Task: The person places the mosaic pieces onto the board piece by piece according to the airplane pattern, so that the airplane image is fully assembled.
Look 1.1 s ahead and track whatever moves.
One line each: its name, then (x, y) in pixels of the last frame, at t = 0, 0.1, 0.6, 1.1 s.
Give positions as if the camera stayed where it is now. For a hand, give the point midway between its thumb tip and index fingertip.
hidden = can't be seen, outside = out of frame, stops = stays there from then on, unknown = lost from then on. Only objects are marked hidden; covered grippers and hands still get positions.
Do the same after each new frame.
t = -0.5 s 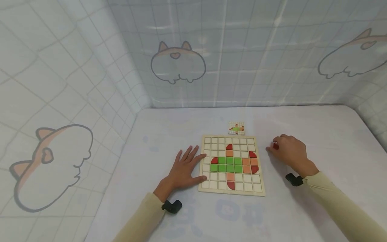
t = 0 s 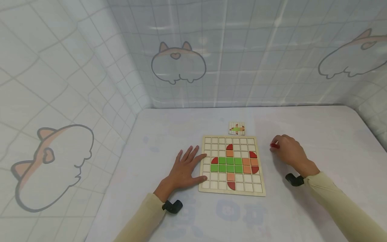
red quarter-circle mosaic piece: (275, 146) (273, 146) (241, 148) (211, 160)
right hand: (269, 149) (267, 148) (237, 148) (207, 160)

